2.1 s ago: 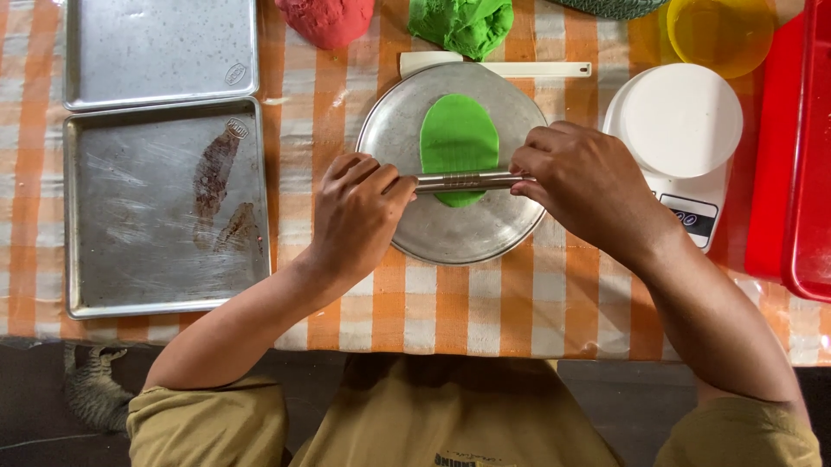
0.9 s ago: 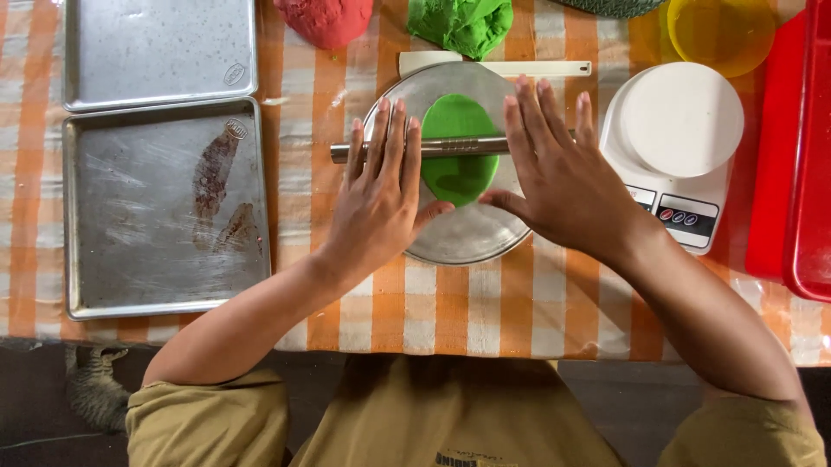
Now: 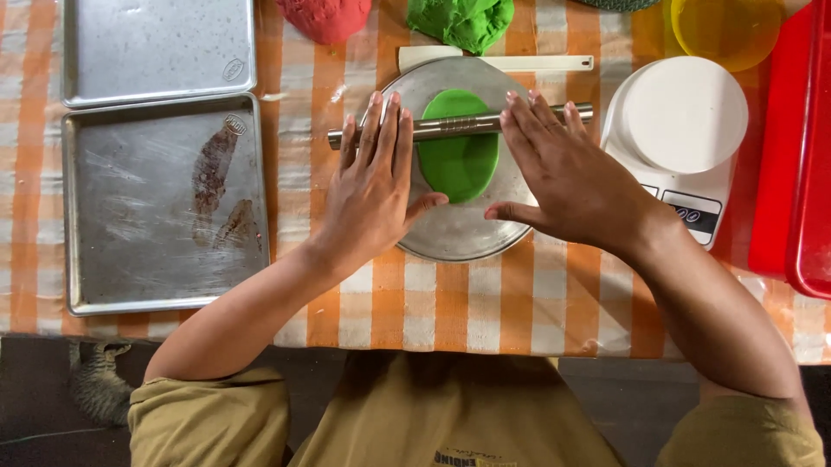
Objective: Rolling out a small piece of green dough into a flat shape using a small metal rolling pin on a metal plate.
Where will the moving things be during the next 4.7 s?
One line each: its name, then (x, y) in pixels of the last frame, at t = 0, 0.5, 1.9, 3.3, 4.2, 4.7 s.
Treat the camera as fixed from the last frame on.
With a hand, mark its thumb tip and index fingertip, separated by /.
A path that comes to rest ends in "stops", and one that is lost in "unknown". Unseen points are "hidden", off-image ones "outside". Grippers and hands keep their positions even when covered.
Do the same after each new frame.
small metal rolling pin: (460, 126) (458, 116) (454, 96) (461, 141) (464, 164) (465, 178)
left hand: (452, 197)/(407, 112) (443, 174)/(403, 87) (443, 166)/(402, 88) (453, 205)/(404, 126) (456, 219)/(409, 156) (447, 221)/(410, 185)
right hand: (487, 218)/(500, 113) (477, 188)/(498, 90) (469, 155)/(501, 69) (477, 205)/(504, 111) (478, 236)/(503, 141) (485, 252)/(505, 169)

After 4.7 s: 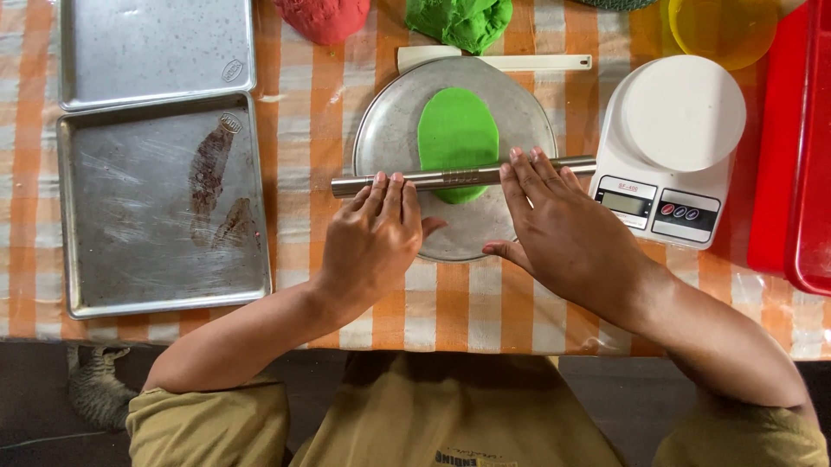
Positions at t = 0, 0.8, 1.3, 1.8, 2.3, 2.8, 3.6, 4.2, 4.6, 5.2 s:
small metal rolling pin: (464, 178) (465, 186) (465, 197) (463, 188) (462, 168) (460, 162) (458, 147) (459, 136) (456, 124) (454, 116)
left hand: (446, 221)/(408, 185) (447, 221)/(411, 190) (437, 218)/(412, 202) (446, 227)/(411, 183) (467, 221)/(418, 122) (470, 234)/(417, 145) (464, 223)/(416, 134) (466, 213)/(410, 122) (454, 192)/(406, 108) (452, 190)/(400, 103)
right hand: (485, 252)/(504, 168) (487, 258)/(510, 173) (486, 270)/(513, 190) (481, 266)/(508, 173) (462, 231)/(505, 130) (469, 242)/(503, 143) (484, 234)/(509, 137) (485, 215)/(505, 122) (483, 199)/(500, 104) (476, 182)/(502, 96)

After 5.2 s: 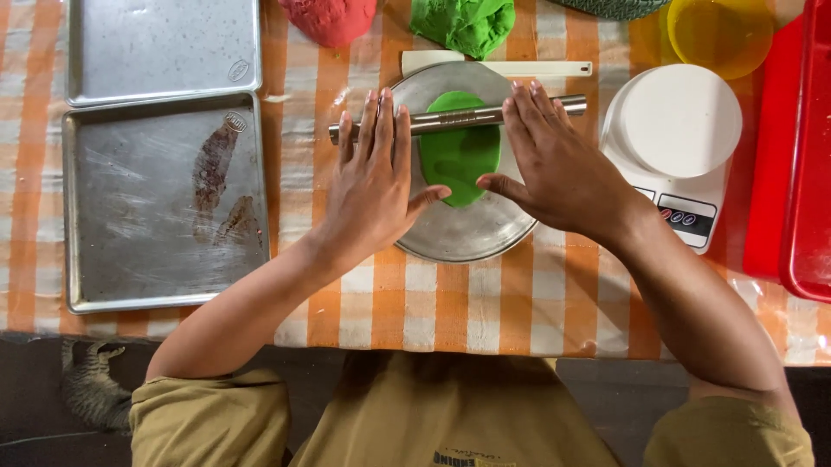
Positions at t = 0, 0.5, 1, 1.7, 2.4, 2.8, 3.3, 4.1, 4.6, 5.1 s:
small metal rolling pin: (457, 119) (457, 107) (454, 96) (458, 122) (461, 149) (463, 157) (465, 175) (465, 196) (464, 191) (462, 157)
left hand: (454, 192)/(405, 106) (448, 185)/(396, 100) (437, 154)/(393, 76) (442, 177)/(401, 97) (439, 202)/(402, 151) (442, 216)/(399, 147) (442, 235)/(399, 180) (450, 263)/(407, 208) (446, 262)/(412, 193) (454, 207)/(409, 125)
right hand: (478, 185)/(505, 100) (483, 180)/(506, 98) (475, 154)/(503, 74) (471, 175)/(503, 79) (484, 229)/(514, 142) (483, 223)/(508, 133) (490, 254)/(513, 169) (486, 282)/(514, 195) (481, 277)/(510, 183) (473, 212)/(504, 114)

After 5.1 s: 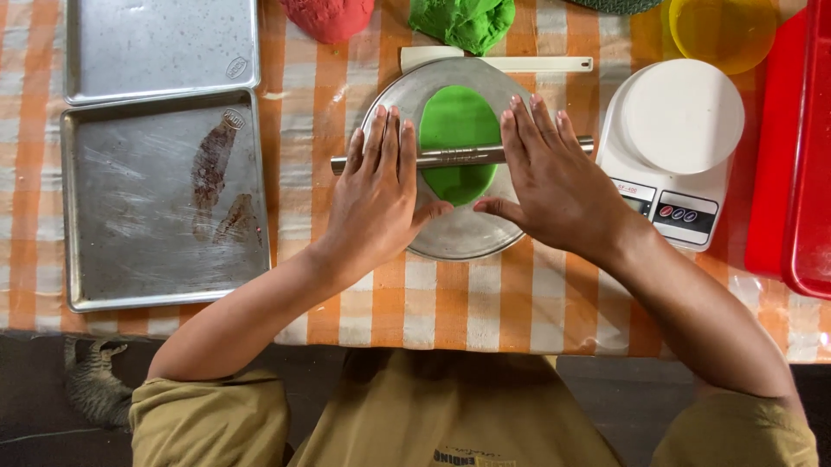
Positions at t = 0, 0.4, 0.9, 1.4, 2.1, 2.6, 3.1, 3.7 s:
small metal rolling pin: (462, 156) (462, 152) (460, 135) (458, 120) (456, 108) (455, 99) (454, 86) (453, 66)
left hand: (454, 207)/(409, 124) (460, 228)/(414, 145) (463, 213)/(409, 126) (458, 186)/(412, 102) (460, 188)/(409, 99) (457, 169)/(413, 89) (453, 132)/(410, 62) (416, 95)/(410, 39)
right hand: (473, 211)/(504, 113) (484, 242)/(509, 144) (484, 199)/(516, 109) (479, 175)/(509, 90) (476, 162)/(510, 77) (469, 160)/(499, 80) (459, 144)/(492, 55) (493, 79)/(490, 50)

